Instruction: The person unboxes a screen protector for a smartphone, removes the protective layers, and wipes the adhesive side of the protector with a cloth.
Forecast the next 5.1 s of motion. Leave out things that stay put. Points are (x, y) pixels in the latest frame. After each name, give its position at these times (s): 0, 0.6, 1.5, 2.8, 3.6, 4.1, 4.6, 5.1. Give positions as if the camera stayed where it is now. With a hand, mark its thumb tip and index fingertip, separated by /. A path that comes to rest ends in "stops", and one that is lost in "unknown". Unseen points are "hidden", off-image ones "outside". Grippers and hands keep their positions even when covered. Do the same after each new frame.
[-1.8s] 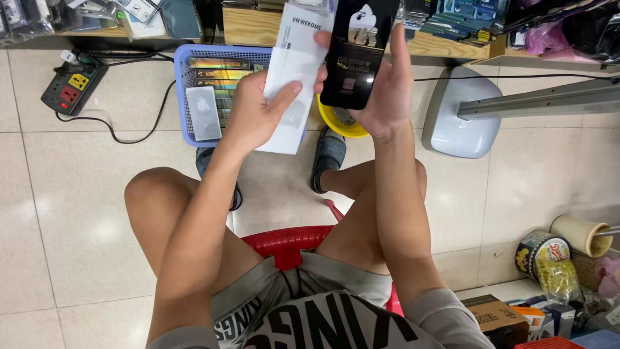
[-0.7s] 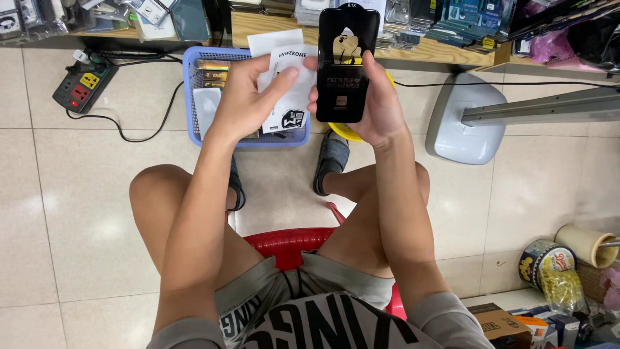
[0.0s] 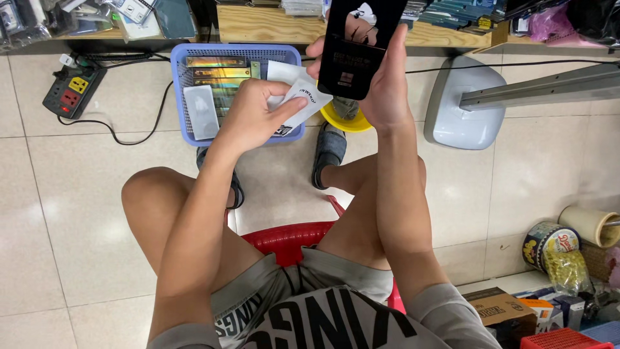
black screen protector with cartoon print: (357, 39) (334, 46) (340, 45) (306, 83) (282, 89) (283, 101) (325, 76) (370, 49)
translucent printed inner sleeve: (300, 105) (308, 112) (313, 123) (301, 108) (282, 91) (282, 103) (288, 90) (370, 50)
white paper sleeve: (285, 78) (291, 86) (295, 90) (277, 71) (258, 47) (270, 57) (282, 63) (281, 83)
left hand: (306, 100)/(308, 100) (312, 107)/(276, 116) (319, 107)/(284, 123) (305, 85)/(303, 104) (279, 56)/(279, 81) (292, 68)/(290, 90) (300, 75)/(301, 85) (293, 79)/(254, 20)
right hand: (401, 31)/(327, 25) (374, 38)/(313, 37) (378, 38)/(322, 17) (351, 45)/(314, 45) (295, 84)/(292, 46) (289, 86)/(292, 66) (297, 78)/(303, 77) (419, 17)/outside

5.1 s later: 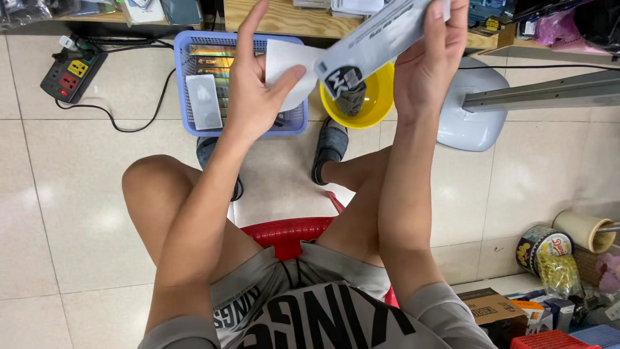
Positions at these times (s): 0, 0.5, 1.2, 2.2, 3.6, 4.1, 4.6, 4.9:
black screen protector with cartoon print: (383, 41) (381, 26) (382, 27) (367, 36) hidden hidden hidden hidden
translucent printed inner sleeve: (383, 42) (379, 26) (380, 27) (367, 36) hidden hidden hidden hidden
white paper sleeve: (290, 72) (304, 85) (300, 81) (301, 84) (301, 88) (293, 94) (264, 64) (258, 63)
left hand: (302, 68)/(265, 5) (318, 89)/(309, 42) (312, 82)/(308, 50) (312, 76)/(304, 84) (309, 67)/(303, 78) (304, 69)/(306, 65) (248, 27)/(235, 14) (227, 17)/(193, 56)
right hand: (435, 9)/outside (444, 9)/outside (443, 8)/outside (423, 7)/outside (356, 48)/(315, 58) (313, 72)/(306, 61) (281, 74)/(285, 68) (284, 59)/(296, 80)

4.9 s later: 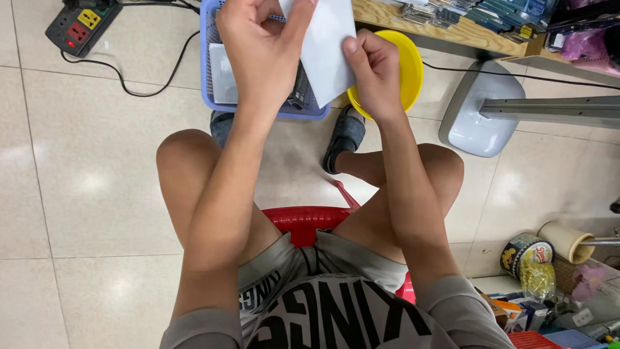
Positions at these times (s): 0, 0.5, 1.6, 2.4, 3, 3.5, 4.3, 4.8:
white paper sleeve: (325, 44) (281, 13) outside outside (279, 76) (277, 53) stops
white paper sleeve with handwriting: (223, 74) (223, 74) (223, 74) (223, 74) (223, 74) (223, 74) (223, 74) (243, 78)
left hand: outside/(269, 28) (293, 12)/outside (305, 2)/(297, 9) outside (382, 108)/(385, 91) (379, 103)/(383, 83) (386, 105)/(389, 86) (394, 111)/(398, 90)
right hand: (348, 42)/(351, 67) (324, 13)/(319, 38) (307, 46)/(309, 37) (316, 16)/(312, 1) (286, 88)/(291, 81) (286, 65)/(292, 59) (229, 84)/(245, 89) (252, 91)/(255, 90)

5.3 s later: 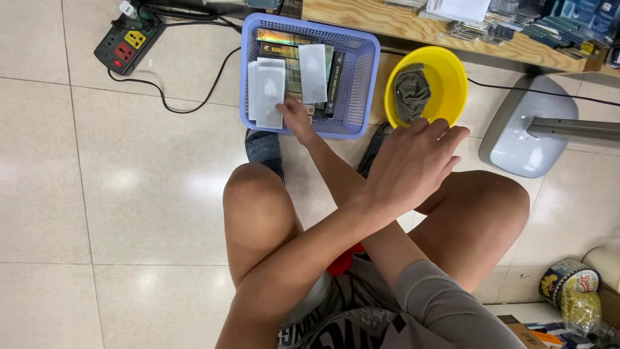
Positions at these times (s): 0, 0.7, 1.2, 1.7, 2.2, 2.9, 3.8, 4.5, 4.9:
black screen protector with cartoon print: hidden hidden hidden hidden outside (447, 67) (444, 84) (515, 77) (403, 107)
white paper sleeve with handwriting: (270, 94) (317, 55) (512, 169) (531, 171) (535, 170) (553, 214) (545, 238) (496, 181) (518, 221)
translucent printed inner sleeve: hidden hidden hidden hidden hidden hidden (508, 123) (511, 88) (474, 167)
black screen protector with cartoon print: hidden hidden hidden hidden outside (451, 62) (449, 78) (515, 77) (403, 107)
left hand: (454, 156)/(459, 135) (448, 85)/(436, 40) (371, 32)/(454, 43) (347, 21)/(424, 21) (350, 25)/(435, 60) (431, 122)/(436, 104) (431, 111)/(435, 95) (382, 79)/(364, 108) (389, 53)/(403, 57)
right hand: (280, 103)/(280, 109) (334, 76)/(330, 81) (409, 114)/(395, 114) (370, 154)/(373, 137) (367, 133)/(390, 124) (458, 84)/(453, 88) (475, 72)/(470, 86) (612, 51)/(581, 78) (440, 74)/(437, 83)

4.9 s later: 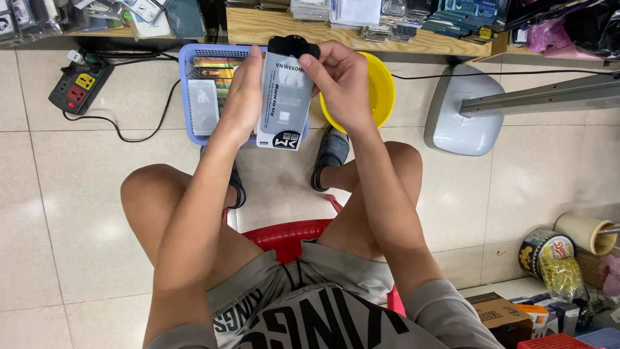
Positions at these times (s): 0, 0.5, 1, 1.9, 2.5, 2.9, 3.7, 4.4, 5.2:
black screen protector with cartoon print: (288, 89) (312, 68) (387, 43) (365, 69) (358, 61) (345, 52) (304, 64) (330, 86) (319, 79)
white paper sleeve with handwriting: (275, 117) (279, 142) (281, 135) (239, 125) (251, 98) stops
translucent printed inner sleeve: (285, 102) (304, 88) (296, 82) (250, 117) (268, 86) stops
black screen protector with cartoon print: (288, 89) (312, 68) (387, 43) (365, 69) (358, 61) (345, 52) (304, 64) (330, 86) (319, 79)
left hand: (254, 46)/(285, 53) (306, 122)/(307, 69) (286, 111)/(276, 59) (235, 134)/(216, 111) (239, 109)/(221, 92) (283, 45)/(315, 49) (279, 72)/(311, 65) (315, 97)/(339, 82) (303, 99)/(334, 77)
right hand: (303, 58)/(308, 67) (334, 41)/(333, 48) (432, 15)/outside (400, 60)/(355, 44) (392, 50)/(341, 35) (382, 35)/(351, 26) (331, 50)/(326, 61) (324, 55)/(337, 34) (358, 28)/(332, 26)

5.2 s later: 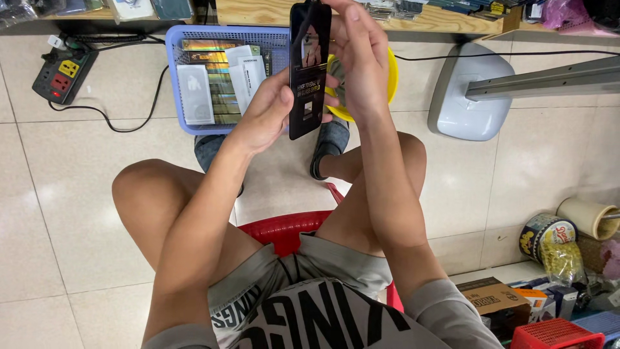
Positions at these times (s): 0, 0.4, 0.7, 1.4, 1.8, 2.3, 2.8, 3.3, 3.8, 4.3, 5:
black screen protector with cartoon print: (309, 70) (305, 72) (303, 70) (301, 69) (298, 67) (299, 67) (299, 68) (302, 69) (306, 73) (302, 72) (321, 60)
black screen protector with cartoon print: (309, 70) (305, 72) (303, 70) (301, 69) (298, 67) (299, 67) (299, 68) (302, 69) (306, 73) (302, 72) (321, 60)
left hand: (290, 94)/(326, 65) (289, 104)/(325, 63) (283, 89)/(324, 65) (281, 80)/(325, 66) (275, 71)/(322, 68) (273, 72)/(319, 62) (272, 72)/(323, 67) (274, 75)/(320, 60) (284, 80)/(324, 65) (272, 71)/(321, 61) (310, 102)/(313, 53)
right hand: (352, 11)/(323, 8) (350, 17)/(316, 7) (349, 17)/(316, 0) (353, 17)/(322, 9) (357, 17)/(323, 12) (358, 15)/(320, 17) (364, 16)/(323, 6) (361, 20)/(326, 7) (340, 22)/(330, 16) (350, 26)/(318, 3) (348, 22)/outside

